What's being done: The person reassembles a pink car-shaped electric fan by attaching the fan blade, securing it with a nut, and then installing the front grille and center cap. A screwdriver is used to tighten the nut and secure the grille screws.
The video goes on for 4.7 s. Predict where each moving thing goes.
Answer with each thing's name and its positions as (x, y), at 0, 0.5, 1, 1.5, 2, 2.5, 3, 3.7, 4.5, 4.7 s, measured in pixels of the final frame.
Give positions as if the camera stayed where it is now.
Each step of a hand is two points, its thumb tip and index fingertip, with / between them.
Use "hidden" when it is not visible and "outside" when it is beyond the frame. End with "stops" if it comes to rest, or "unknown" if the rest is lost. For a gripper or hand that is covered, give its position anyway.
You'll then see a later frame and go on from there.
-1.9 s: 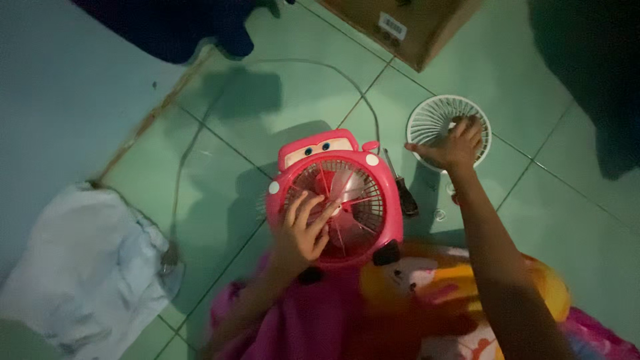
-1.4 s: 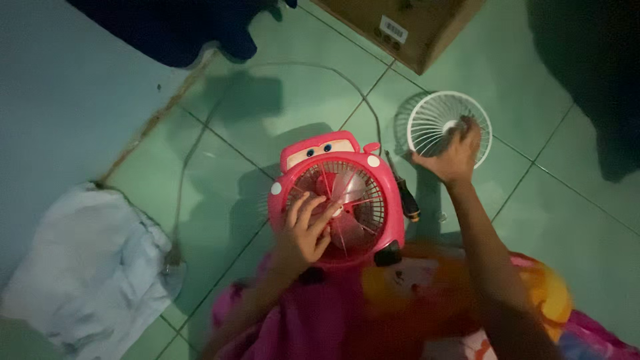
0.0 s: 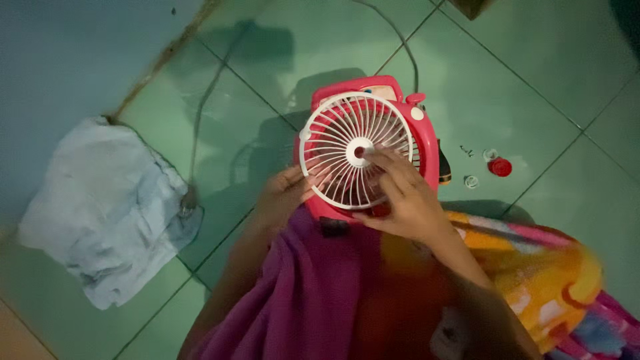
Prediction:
small white plastic washer: (490, 155) (490, 155) (490, 155) (448, 157) (407, 158) (367, 160) (357, 158) (357, 161) hidden hidden
left hand: (315, 177)/(322, 162) (317, 184)/(312, 173) (316, 176)/(317, 168) (349, 186)/(354, 145) (360, 188)/(355, 150) (356, 177)/(353, 152) (358, 179)/(347, 151) (360, 179)/(347, 150) (358, 181)/(358, 158) (361, 186)/(359, 158)
right hand: (360, 211)/(374, 177) (464, 157)/(457, 148) (497, 179)/(500, 176) (492, 160)/(506, 142) (490, 155)/(499, 147) (377, 160)/(380, 151) (363, 159)/(369, 148) (361, 170)/(366, 151) (490, 175)/(502, 159) (494, 192)/(503, 167)

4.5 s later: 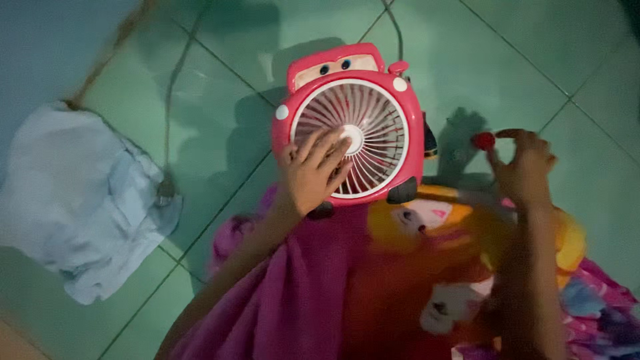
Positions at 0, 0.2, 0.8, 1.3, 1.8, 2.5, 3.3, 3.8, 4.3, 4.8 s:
small white plastic nut: (456, 157) (456, 157) (409, 148) (348, 135) (350, 138) stops
left hand: (348, 166)/(347, 141) (350, 171)/(348, 141) (347, 162)/(350, 144) (350, 162)/(337, 132) (352, 160)/(336, 131) (350, 155)/(344, 135) stops
right hand: (482, 153)/(493, 136) (485, 169)/(493, 144) (468, 150)/(474, 145) (357, 144)/(361, 127) (351, 149)/(345, 132) (379, 152)/(384, 122) (456, 135)/(464, 117) (454, 122)/(455, 117) (360, 149)/(362, 141) (379, 135)/(379, 128)

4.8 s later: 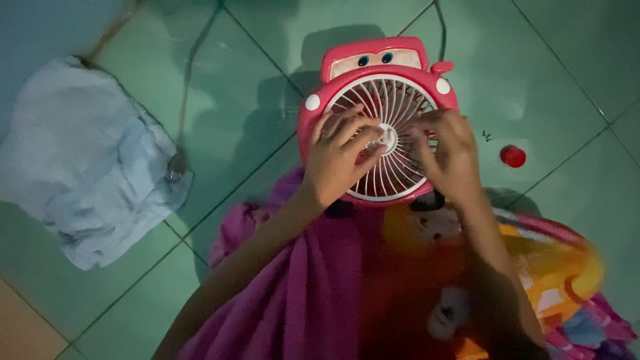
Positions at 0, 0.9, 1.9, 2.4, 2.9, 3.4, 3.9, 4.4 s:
black and yellow screwdriver: (462, 147) (462, 147) (462, 147) (462, 147) (462, 148) (463, 149) (544, 122) (469, 95)
right hand: (415, 135)/(417, 127) (394, 140)/(394, 126) (390, 143)/(392, 129) (386, 147)/(386, 137) (419, 151)/(422, 135) (464, 139)/(469, 129) (530, 131)/(552, 128) (449, 93)/(457, 104)

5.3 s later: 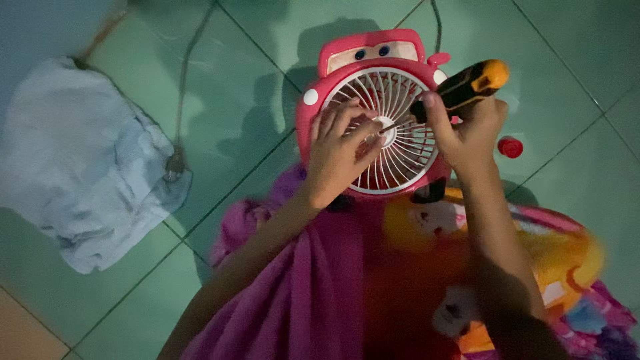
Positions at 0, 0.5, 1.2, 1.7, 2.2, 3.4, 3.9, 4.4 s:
black and yellow screwdriver: (452, 94) (465, 94) (452, 104) (445, 109) (428, 101) (400, 102) (385, 104) (402, 121)
right hand: (427, 96)/(443, 103) (444, 94)/(456, 102) (428, 105)/(442, 108) (415, 115)/(438, 112) (398, 116)/(433, 45) (419, 102)/(398, 74) (375, 119)/(408, 83) (407, 133)/(416, 97)

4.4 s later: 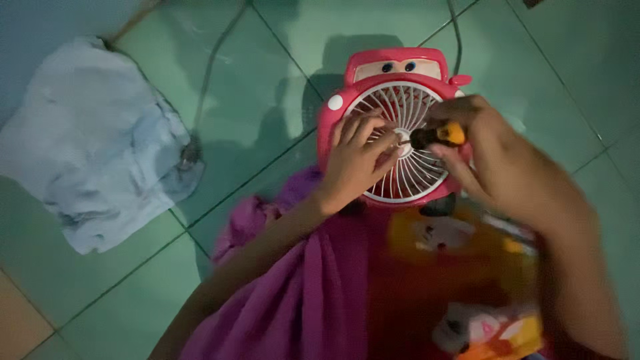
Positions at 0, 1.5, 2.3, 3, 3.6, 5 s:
black and yellow screwdriver: (435, 136) (432, 122) (423, 133) (422, 127) (434, 126) (428, 143)
right hand: (433, 148)/(446, 115) (483, 133)/(450, 126) (427, 135)/(454, 119) (420, 143)/(446, 117) (426, 135)/(419, 106) (448, 157)/(458, 136)

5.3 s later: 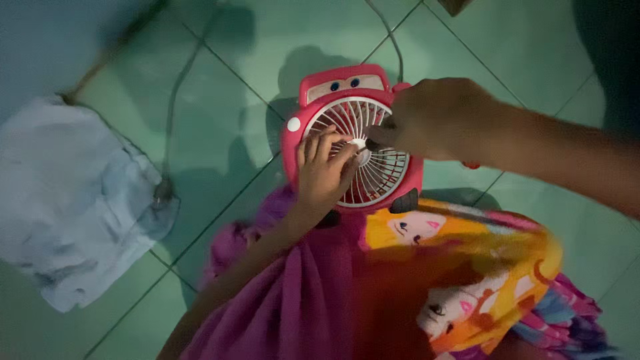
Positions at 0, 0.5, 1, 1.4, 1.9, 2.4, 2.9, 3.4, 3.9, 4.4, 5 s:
right hand: (401, 138)/(381, 132) (415, 147)/(389, 133) (415, 146)/(384, 139) (402, 155)/(384, 144) (419, 143)/(389, 127) (411, 154)/(400, 133) (442, 150)/(407, 130) (392, 152)/(405, 126) (413, 157)/(393, 132) (408, 145)/(384, 117) (380, 144)/(428, 138)

